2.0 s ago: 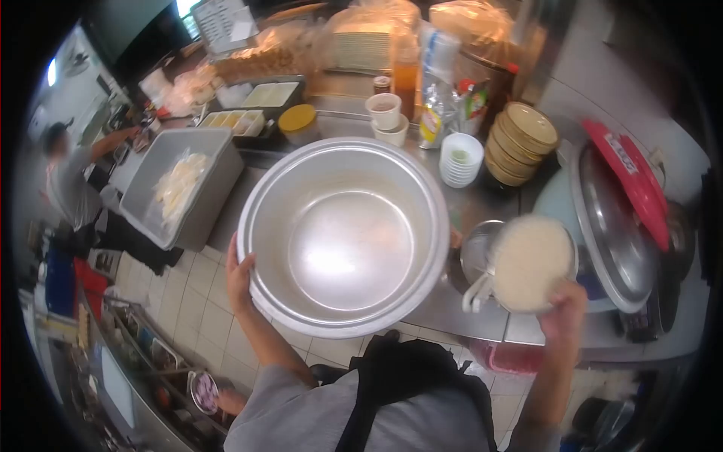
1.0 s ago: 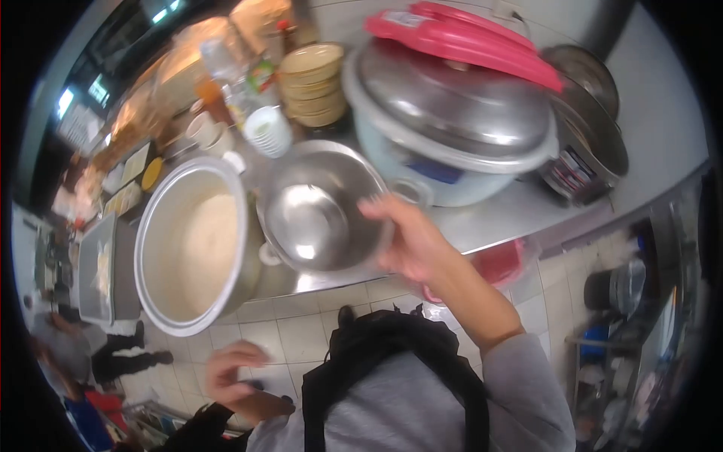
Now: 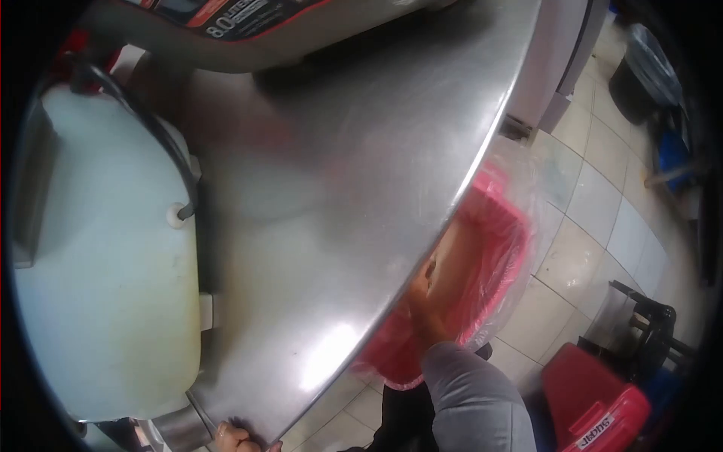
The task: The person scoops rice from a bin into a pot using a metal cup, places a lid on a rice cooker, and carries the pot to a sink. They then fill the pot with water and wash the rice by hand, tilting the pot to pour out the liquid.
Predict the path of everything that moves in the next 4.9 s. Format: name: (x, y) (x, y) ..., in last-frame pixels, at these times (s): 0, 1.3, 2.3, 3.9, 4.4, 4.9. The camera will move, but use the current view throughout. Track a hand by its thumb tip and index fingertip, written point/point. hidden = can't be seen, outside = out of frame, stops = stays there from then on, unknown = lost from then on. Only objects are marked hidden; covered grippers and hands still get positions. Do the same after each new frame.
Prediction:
metal cup: (429, 269) (373, 440) hidden hidden (404, 306) (420, 299)
left hand: (275, 446)/(260, 451) outside outside unknown
right hand: (412, 274)/(405, 260) outside/(371, 417) unknown

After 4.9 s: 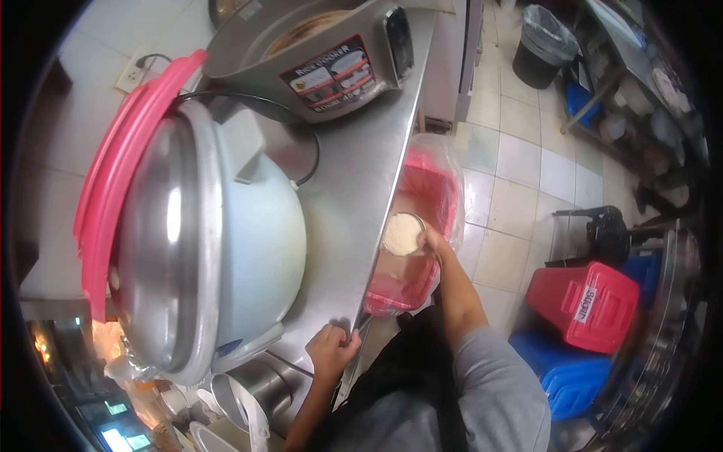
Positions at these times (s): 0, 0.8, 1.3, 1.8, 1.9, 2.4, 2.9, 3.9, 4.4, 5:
large aluminum rice cooker pot: (212, 441) (212, 441) (212, 441) outside outside outside stops
metal cup: (402, 234) (384, 306) outside outside outside outside (440, 254) (397, 253) (391, 248) (397, 251)
left hand: (353, 333)/(340, 342) (341, 407)/(339, 390) outside outside outside outside (331, 417)/(333, 407) (360, 333)/(359, 319) (361, 319)/(366, 312) (360, 319)/(363, 313)
right hand: (419, 240)/(411, 218) (400, 306)/(377, 296) outside outside outside outside (465, 262)/(459, 253) (394, 255)/(392, 247) (401, 237)/(388, 228) (412, 253)/(394, 236)

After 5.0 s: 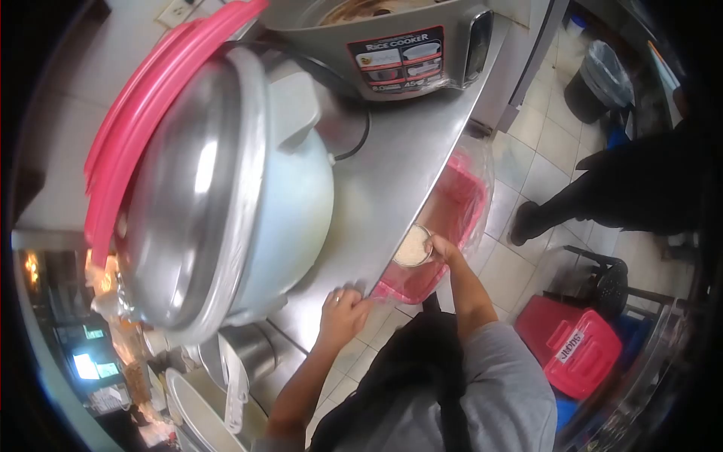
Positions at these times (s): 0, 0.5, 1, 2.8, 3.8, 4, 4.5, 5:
large aluminum rice cooker pot: (209, 414) (209, 414) (219, 422) hidden (213, 421) (213, 421) (213, 421) (216, 430)
metal cup: (412, 245) (398, 361) (172, 428) (401, 239) (412, 240) (426, 259) (308, 395) (170, 421)
left hand: (366, 308)/(370, 303) outside outside (337, 339)/(326, 336) (345, 335)/(329, 331) (346, 336)/(331, 329) outside outside
right hand: (427, 252)/(413, 229) (408, 385)/(384, 356) outside (400, 240)/(399, 230) (431, 243)/(417, 225) (446, 263)/(434, 247) (310, 428)/(297, 413) (186, 444)/(168, 449)

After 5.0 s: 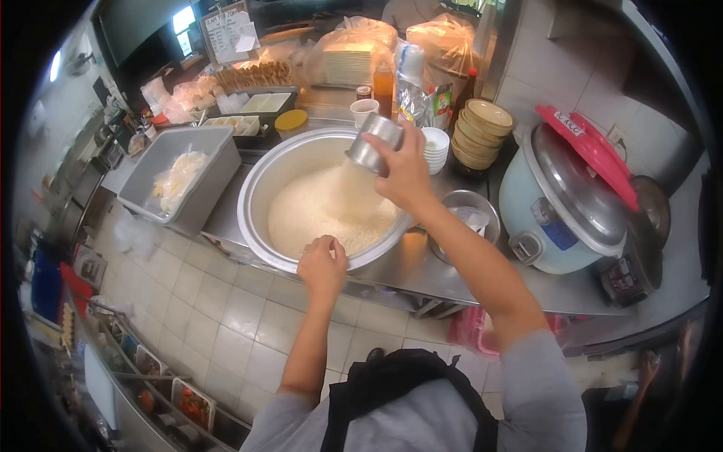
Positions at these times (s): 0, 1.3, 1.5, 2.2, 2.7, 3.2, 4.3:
large aluminum rice cooker pot: (325, 201) (336, 198) (342, 200) (391, 196) stops
metal cup: (375, 144) (347, 174) (349, 189) (338, 195) stops
pink plastic bin lid labeled rice: (591, 153) (591, 153) (591, 153) (591, 153) (586, 156) (639, 179) (569, 374)
left hand: (334, 242)/(333, 246) (336, 237)/(331, 238) (340, 238)/(334, 240) (422, 181)/(409, 166) (564, 110)/(553, 126) (623, 131)/(610, 137) (552, 356)/(550, 346)
right hand: (385, 172)/(372, 135) (357, 210)/(357, 199) (359, 218)/(360, 214) (625, 196)/(625, 189) (630, 194)/(624, 198) (669, 244)/(663, 240) (568, 428)/(561, 425)

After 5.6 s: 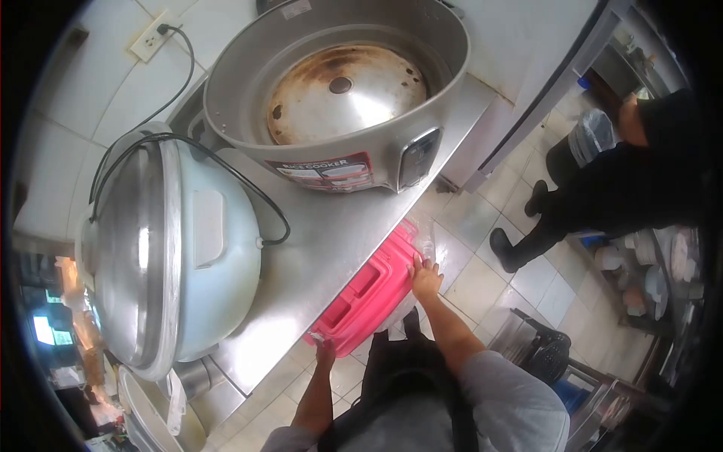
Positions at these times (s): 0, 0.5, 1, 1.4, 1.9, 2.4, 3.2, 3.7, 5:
large aluminum rice cooker pot: (156, 416) (156, 416) (156, 416) (156, 416) (161, 428) (166, 438) outside outside outside
pink plastic bin lid labeled rice: (367, 294) (369, 295) (358, 296) (352, 296) (352, 296) (352, 296) hidden hidden hidden
pink rice bin with plastic liner: (390, 303) (386, 297) (374, 306) (371, 298) (371, 298) (371, 298) hidden hidden hidden
left hand: (334, 339)/(316, 334) (332, 335)/(320, 335) (329, 339)/(316, 338) (311, 417)/(312, 416) outside outside outside outside outside
right hand: (409, 267)/(417, 255) (402, 269)/(423, 252) (414, 259)/(417, 251) (459, 286)/(458, 283) (280, 426)/(281, 418) (186, 437)/(191, 432) outside outside outside

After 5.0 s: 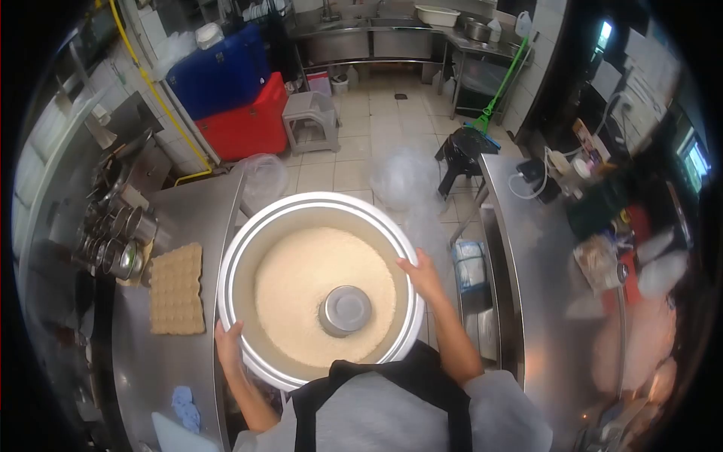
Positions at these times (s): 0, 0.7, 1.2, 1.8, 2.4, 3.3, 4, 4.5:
large aluminum rice cooker pot: (321, 294) (319, 122) (337, 74) (344, 47) (360, 33) (372, 16) stops
left hand: (240, 324)/(231, 312) (260, 149)/(254, 149) (295, 75)/(292, 75) (311, 50)/(310, 49) (336, 29)/(334, 29) (353, 14)/(351, 16) stops
right hand: (400, 261)/(404, 256) (370, 108)/(372, 111) (382, 75)/(383, 78) (376, 46)/(378, 48) (389, 34)/(390, 36) (392, 12)/(394, 14) (382, 6)/(382, 6) (381, 15)/(380, 17)

